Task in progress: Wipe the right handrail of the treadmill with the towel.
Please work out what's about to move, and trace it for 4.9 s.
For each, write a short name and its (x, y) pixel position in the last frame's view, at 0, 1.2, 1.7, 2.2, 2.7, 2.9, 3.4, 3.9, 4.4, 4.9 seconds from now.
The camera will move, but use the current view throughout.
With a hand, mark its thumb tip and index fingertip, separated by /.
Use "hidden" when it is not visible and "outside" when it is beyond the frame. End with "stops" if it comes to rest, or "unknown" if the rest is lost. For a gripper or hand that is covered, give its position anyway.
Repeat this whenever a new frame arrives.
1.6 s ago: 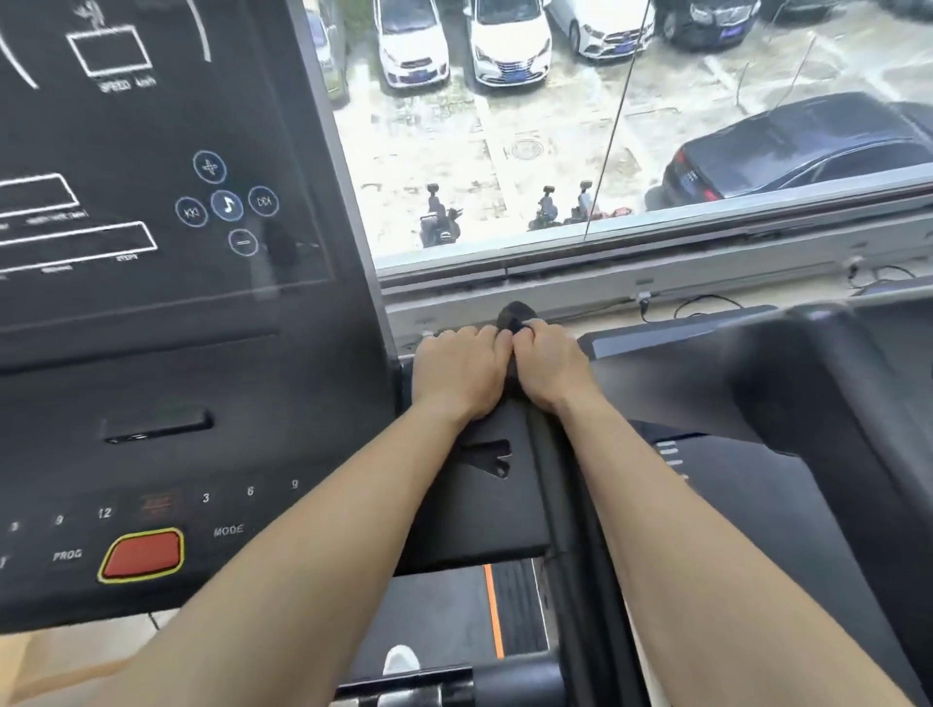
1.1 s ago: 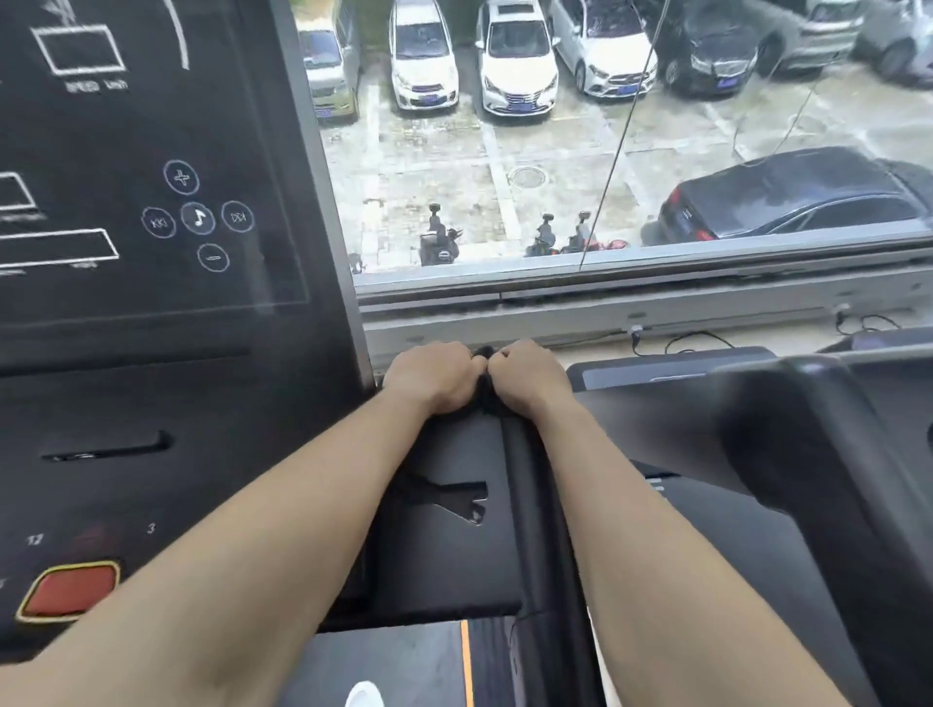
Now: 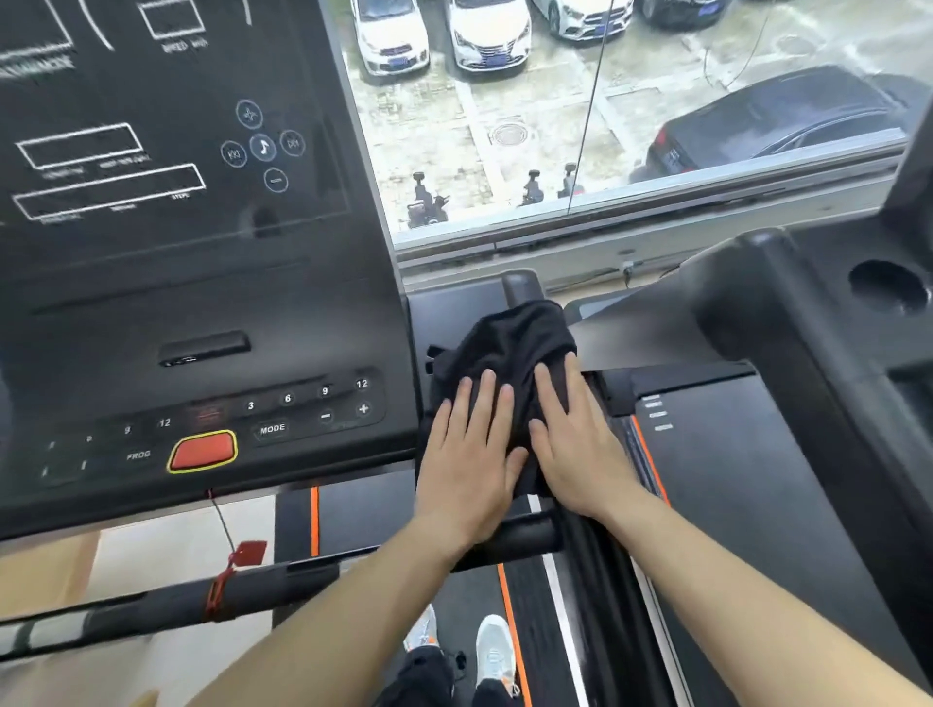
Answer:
black towel: (507, 372) (549, 397) (561, 411) (571, 434) (566, 464) (576, 517) (604, 598) (621, 645) outside outside
left hand: (518, 448)/(499, 391) (549, 454)/(543, 471) (552, 420)/(550, 439) (563, 448)/(537, 471) (572, 495)/(553, 503) (596, 587)/(585, 538) (576, 553)/(575, 538) (600, 590)/(574, 566) outside/(596, 639) outside
right hand: (536, 418)/(546, 366) (551, 478)/(555, 407) (568, 437)/(566, 411) (600, 427)/(557, 446) (598, 469)/(573, 473) (619, 556)/(599, 519) (592, 545)/(587, 536) (615, 577)/(591, 611) outside outside

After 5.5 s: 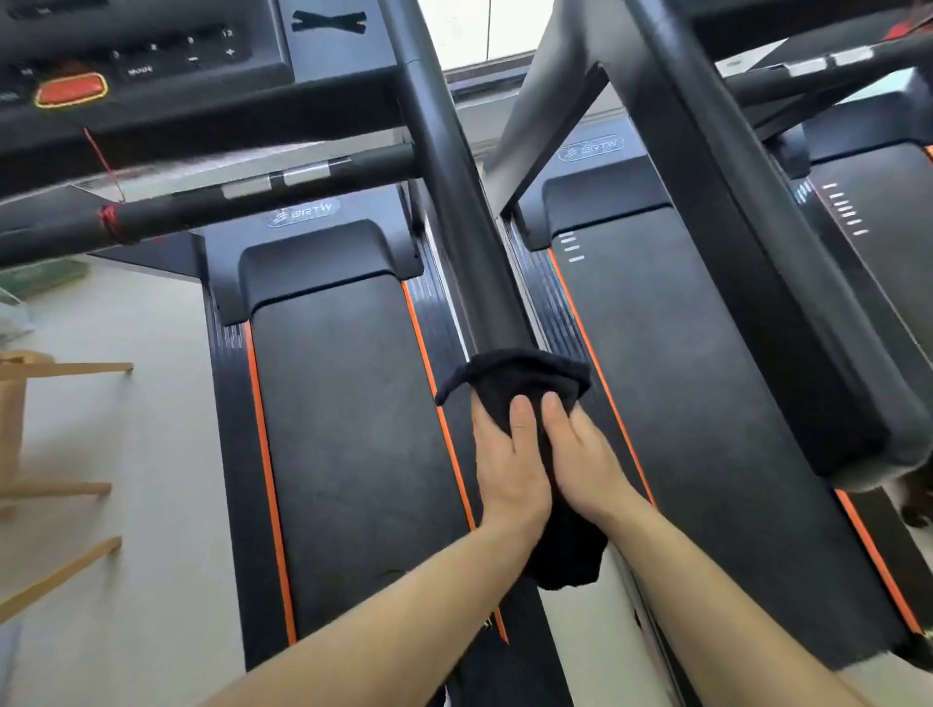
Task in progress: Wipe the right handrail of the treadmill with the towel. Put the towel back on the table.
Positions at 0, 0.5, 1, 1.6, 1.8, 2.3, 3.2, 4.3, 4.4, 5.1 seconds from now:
black towel: (536, 437) (555, 494) (552, 527) (555, 530) (537, 505) (513, 533) outside hidden outside outside
left hand: (523, 394)/(500, 372) (537, 457)/(515, 420) (504, 448)/(506, 432) (515, 473)/(550, 483) (527, 485)/(553, 475) (503, 478)/(503, 479) outside unknown
right hand: (544, 390)/(521, 391) (581, 459)/(553, 459) (567, 595)/(600, 554) (578, 553)/(568, 511) (543, 436)/(539, 428) (525, 429)/(548, 424) outside outside outside outside

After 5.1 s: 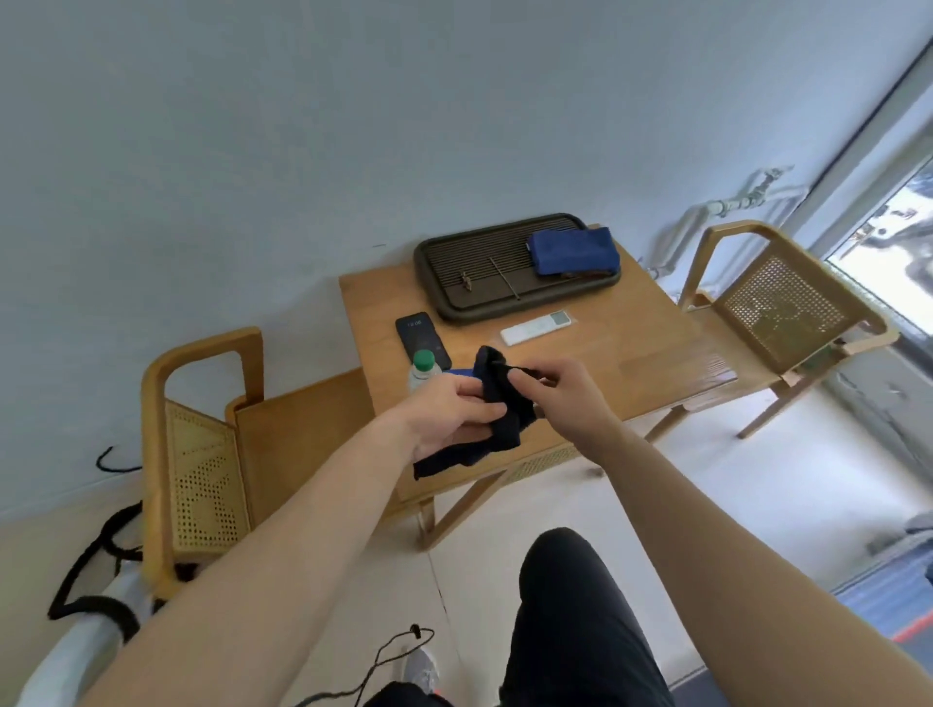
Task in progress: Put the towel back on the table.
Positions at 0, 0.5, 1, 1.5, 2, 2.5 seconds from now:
black towel: (493, 415) (528, 390) (657, 370) (649, 330) (584, 290) (566, 379)
left hand: (502, 413)/(512, 403) (533, 359)/(535, 351) (590, 344)/(585, 338) (585, 318)/(594, 309) (548, 311)/(560, 296) (535, 379)/(546, 380)
right hand: (514, 371)/(504, 387) (550, 372)/(525, 361) (657, 306)/(657, 325) (653, 272)/(662, 286) (624, 285)/(617, 291) (589, 363)/(578, 368)

